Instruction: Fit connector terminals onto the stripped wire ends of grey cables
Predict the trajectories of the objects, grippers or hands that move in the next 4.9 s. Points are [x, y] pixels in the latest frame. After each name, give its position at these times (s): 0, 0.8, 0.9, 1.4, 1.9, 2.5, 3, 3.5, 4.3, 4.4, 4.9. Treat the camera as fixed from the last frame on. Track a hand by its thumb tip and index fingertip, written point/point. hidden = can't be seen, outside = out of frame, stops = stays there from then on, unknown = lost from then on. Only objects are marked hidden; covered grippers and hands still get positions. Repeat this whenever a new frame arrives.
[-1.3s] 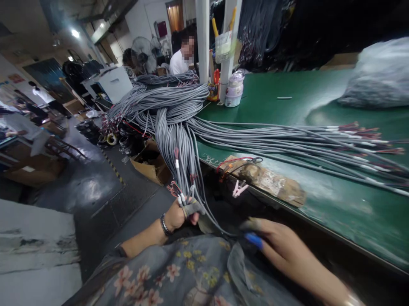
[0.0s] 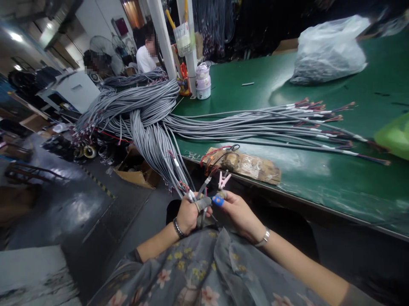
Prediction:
bunch of grey cables: [190, 194] [193, 195] [196, 196] [193, 196] [192, 195] [191, 196] [189, 195] [198, 186] [200, 187] [199, 190] [199, 186]
single grey cable: [204, 210] [205, 210] [207, 212] [205, 211] [204, 211] [203, 210] [202, 210] [209, 205] [212, 207] [212, 209] [214, 204]
left hand: [213, 197]/[209, 204] [217, 199]/[213, 207] [219, 203]/[214, 209] [216, 200]/[211, 207] [215, 201]/[210, 208] [214, 199]/[209, 205] [210, 196]/[206, 203] [222, 196]/[213, 200] [225, 197]/[216, 203] [224, 199]/[216, 205] [225, 193]/[218, 200]
right hand: [213, 199]/[216, 203] [214, 195]/[215, 199] [213, 197]/[213, 199] [221, 191]/[222, 194] [212, 197]/[213, 201] [216, 195]/[215, 197] [212, 196]/[214, 200] [228, 173]/[219, 183] [230, 170]/[218, 181] [227, 171]/[219, 181] [229, 172]/[218, 184]

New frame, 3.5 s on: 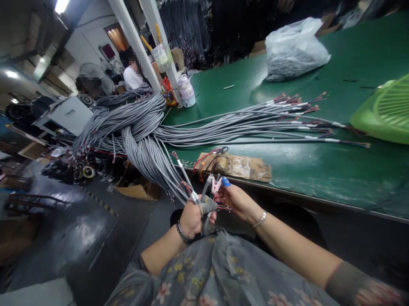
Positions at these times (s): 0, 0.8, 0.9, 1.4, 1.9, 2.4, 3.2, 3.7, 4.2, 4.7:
bunch of grey cables: [194, 195] [195, 196] [194, 199] [194, 195] [194, 196] [192, 198] [193, 198] [190, 203] [192, 199] [188, 202]
left hand: [218, 202]/[210, 207] [220, 203]/[214, 210] [220, 205]/[214, 212] [220, 198]/[215, 206] [218, 201]/[214, 208] [214, 197]/[212, 206] [217, 198]/[213, 207] [213, 201]/[210, 210] [214, 196]/[212, 204] [210, 198]/[208, 205]

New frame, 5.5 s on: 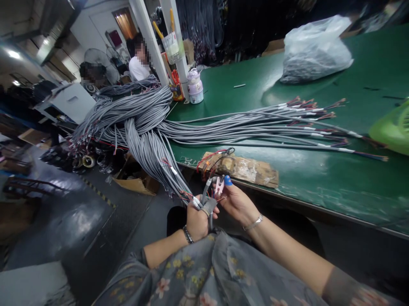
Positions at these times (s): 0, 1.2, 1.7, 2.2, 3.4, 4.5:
left hand: [216, 197]/[213, 203] [217, 198]/[214, 205] [216, 203]/[211, 209] [227, 214]/[219, 218] [223, 198]/[219, 206] [213, 204]/[214, 210]
right hand: [224, 176]/[214, 183] [226, 178]/[213, 183] [226, 188]/[213, 196] [217, 209]/[213, 210] [224, 176]/[212, 189] [213, 202]/[217, 207]

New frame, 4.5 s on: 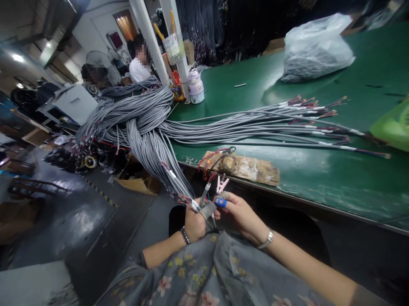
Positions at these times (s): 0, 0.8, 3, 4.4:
left hand: [215, 202]/[215, 208] [218, 204]/[215, 208] [220, 195]/[217, 204] [219, 197]/[216, 203]

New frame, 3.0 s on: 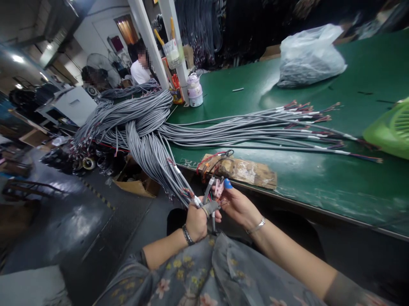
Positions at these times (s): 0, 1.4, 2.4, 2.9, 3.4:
left hand: [219, 198]/[216, 207] [218, 200]/[214, 206] [219, 206]/[217, 212] [218, 211]/[218, 215] [219, 201]/[217, 205]

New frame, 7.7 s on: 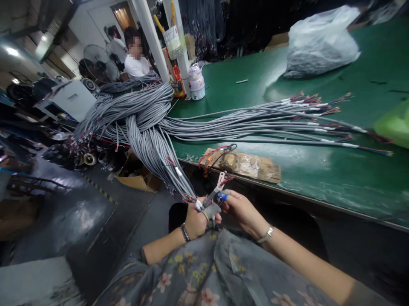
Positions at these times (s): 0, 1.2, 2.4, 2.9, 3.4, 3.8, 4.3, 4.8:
bunch of grey cables: [197, 203] [200, 195] [197, 197] [195, 201] [197, 194] [197, 196] [194, 200] [195, 195]
single grey cable: [213, 216] [217, 208] [213, 209] [213, 214] [214, 208] [214, 209] [211, 213] [213, 209]
left hand: [219, 204]/[216, 209] [222, 194]/[218, 199] [217, 195]/[215, 199] [217, 199]/[213, 203] [219, 192]/[215, 198] [219, 193]/[216, 199] [215, 198]/[212, 203] [218, 193]/[214, 199]

